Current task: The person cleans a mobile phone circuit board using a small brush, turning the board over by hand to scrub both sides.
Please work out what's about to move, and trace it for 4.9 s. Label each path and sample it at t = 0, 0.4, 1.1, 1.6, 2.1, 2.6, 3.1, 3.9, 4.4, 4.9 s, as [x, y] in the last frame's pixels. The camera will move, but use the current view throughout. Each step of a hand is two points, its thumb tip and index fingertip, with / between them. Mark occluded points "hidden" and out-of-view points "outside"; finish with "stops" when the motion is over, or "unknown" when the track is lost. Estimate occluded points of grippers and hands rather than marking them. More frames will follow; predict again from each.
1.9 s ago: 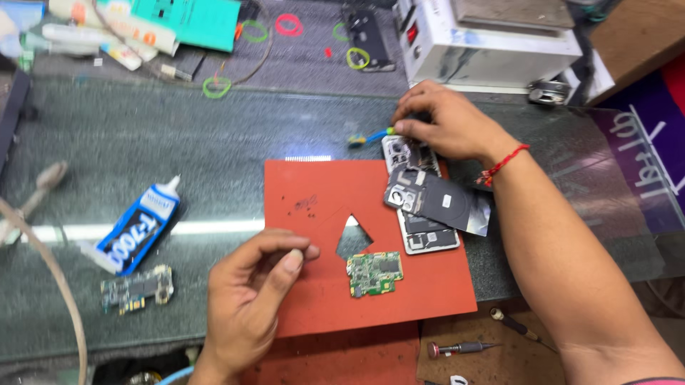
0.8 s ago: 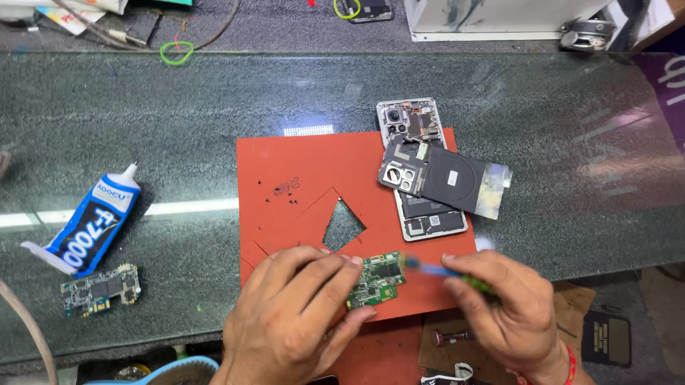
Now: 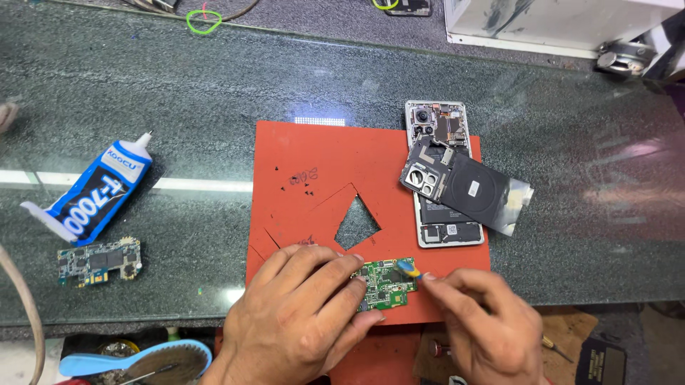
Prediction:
blue, yellow and green toothbrush: [437, 284] [415, 314] [415, 311] [432, 295] [418, 304] [437, 279] [432, 277] [418, 298] [417, 296] [422, 301]
left hand: [373, 320]/[360, 284] [372, 324]/[357, 290] [370, 321]/[354, 289] [369, 321]/[357, 282] [371, 320]/[356, 283] [371, 317]/[358, 283] [373, 317]/[357, 281] [371, 317]/[359, 280] [369, 318]/[358, 279] [367, 327]/[368, 272]
right hand: [445, 301]/[431, 280] [424, 321]/[404, 306] [428, 322]/[400, 308] [444, 307]/[421, 290] [412, 314]/[403, 293] [452, 290]/[421, 268] [423, 291]/[423, 267] [428, 308]/[399, 291] [436, 312]/[404, 293] [434, 311]/[404, 296]

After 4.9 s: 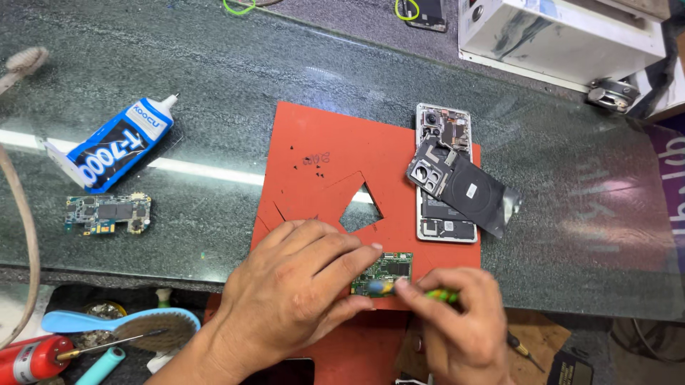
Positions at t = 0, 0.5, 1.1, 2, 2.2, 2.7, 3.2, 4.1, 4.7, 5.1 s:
blue, yellow and green toothbrush: [417, 292] [411, 287] [426, 273] [396, 297] [412, 282] [406, 282] [406, 286] [420, 283] [419, 272] [441, 281]
right hand: [426, 303]/[402, 284] [416, 297]/[395, 281] [435, 289]/[413, 264] [404, 306]/[378, 294] [424, 296]/[395, 278] [417, 295]/[390, 278] [413, 298]/[389, 283] [428, 296]/[406, 279] [430, 290]/[408, 270] [454, 295]/[427, 273]

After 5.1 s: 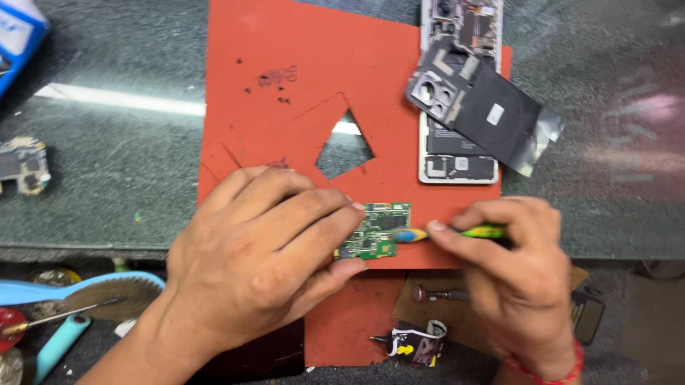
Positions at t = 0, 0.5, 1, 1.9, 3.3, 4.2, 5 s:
blue, yellow and green toothbrush: [454, 233] [456, 235] [451, 232] [455, 237] [404, 246] [442, 225] [401, 245]
left hand: [355, 265]/[356, 211] [359, 267]/[356, 212] [359, 266]/[356, 214] [361, 262]/[358, 210] [355, 256]/[359, 201] [354, 266]/[367, 199] [333, 267]/[366, 174]
right hand: [468, 248]/[436, 224] [463, 247]/[439, 232] [461, 247]/[433, 229] [451, 252]/[441, 230] [424, 268]/[390, 236] [460, 246]/[426, 211] [412, 257]/[378, 234]

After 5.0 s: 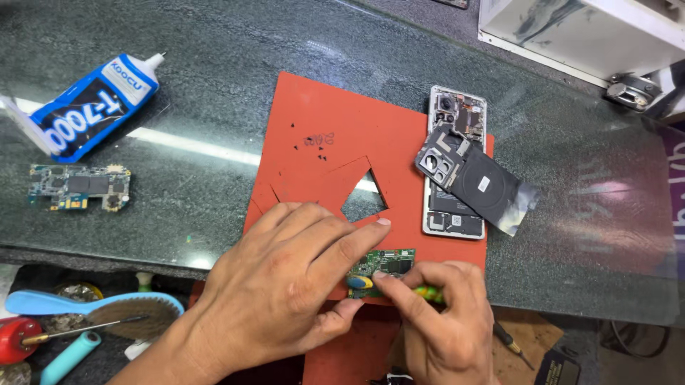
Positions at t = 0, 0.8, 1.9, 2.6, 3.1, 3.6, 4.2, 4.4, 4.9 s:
blue, yellow and green toothbrush: [400, 289] [412, 274] [430, 268] [402, 286] [414, 286] [412, 304] [432, 277] [410, 292] [432, 290]
left hand: [345, 302]/[381, 225] [346, 310]/[375, 220] [347, 309]/[382, 220] [350, 304]/[378, 218] [353, 299]/[384, 233] [354, 302]/[373, 250] [358, 301]/[380, 246] stops
right hand: [408, 301]/[382, 277] [422, 287]/[398, 263] [441, 278]/[414, 255] [411, 301]/[383, 276] [423, 282]/[408, 271] [403, 313]/[405, 296] [448, 300]/[424, 266] [432, 311]/[403, 282] [454, 306]/[418, 277]

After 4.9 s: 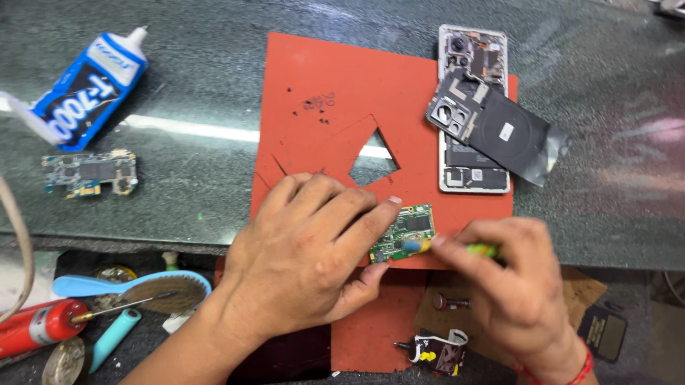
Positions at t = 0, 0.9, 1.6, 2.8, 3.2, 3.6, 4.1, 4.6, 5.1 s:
green circuit board: [400, 232] [403, 230] [401, 235] [404, 232] [401, 229] [402, 230] [404, 243] [405, 242] [399, 214]
blue, yellow and green toothbrush: [453, 247] [449, 239] [449, 232] [433, 246] [452, 231] [471, 234] [428, 246] [440, 242] [499, 233]
left hand: [372, 268]/[390, 206] [381, 266]/[371, 196] [378, 274]/[358, 225] [375, 272]/[387, 201] [386, 276]/[387, 204] [380, 268]/[396, 196] [376, 270]/[400, 198] [382, 270]/[404, 198] [370, 232]/[388, 191]
right hand: [478, 262]/[436, 235] [466, 259]/[434, 234] [466, 246]/[436, 224] [446, 257]/[419, 240] [462, 244]/[441, 228] [464, 239]/[458, 221] [435, 260]/[413, 241] [428, 258]/[426, 230] [493, 236]/[498, 216]

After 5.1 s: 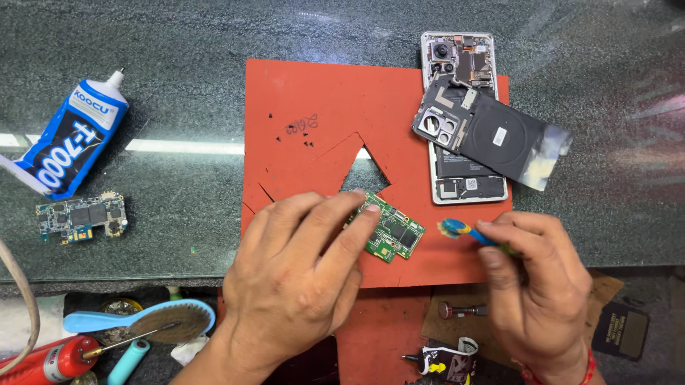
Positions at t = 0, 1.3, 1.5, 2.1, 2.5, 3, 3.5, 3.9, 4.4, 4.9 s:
green circuit board: [386, 227] [365, 250] [370, 241] [370, 243] [369, 243] [373, 246] [375, 248] [382, 251] stops
blue, yellow and green toothbrush: [490, 240] [454, 244] [401, 268] [447, 229] [428, 253] [404, 259] [409, 264] [423, 252] [438, 248] [419, 251]
left hand: [355, 252]/[368, 209] [356, 285]/[361, 215] [360, 279]/[365, 223] [358, 278]/[361, 223] [361, 275]/[352, 215] [363, 283]/[353, 226] [364, 296]/[354, 235] [371, 361]/[358, 307] [405, 367]/[384, 312] [424, 363]/[399, 306]
right hand: [484, 242]/[488, 222] [460, 254]/[451, 235] [425, 285]/[398, 259] [454, 252]/[425, 228] [441, 266]/[420, 243] [422, 269]/[395, 250] [427, 274]/[399, 258] [423, 255]/[410, 242] [438, 248]/[427, 239] [416, 253]/[407, 242]

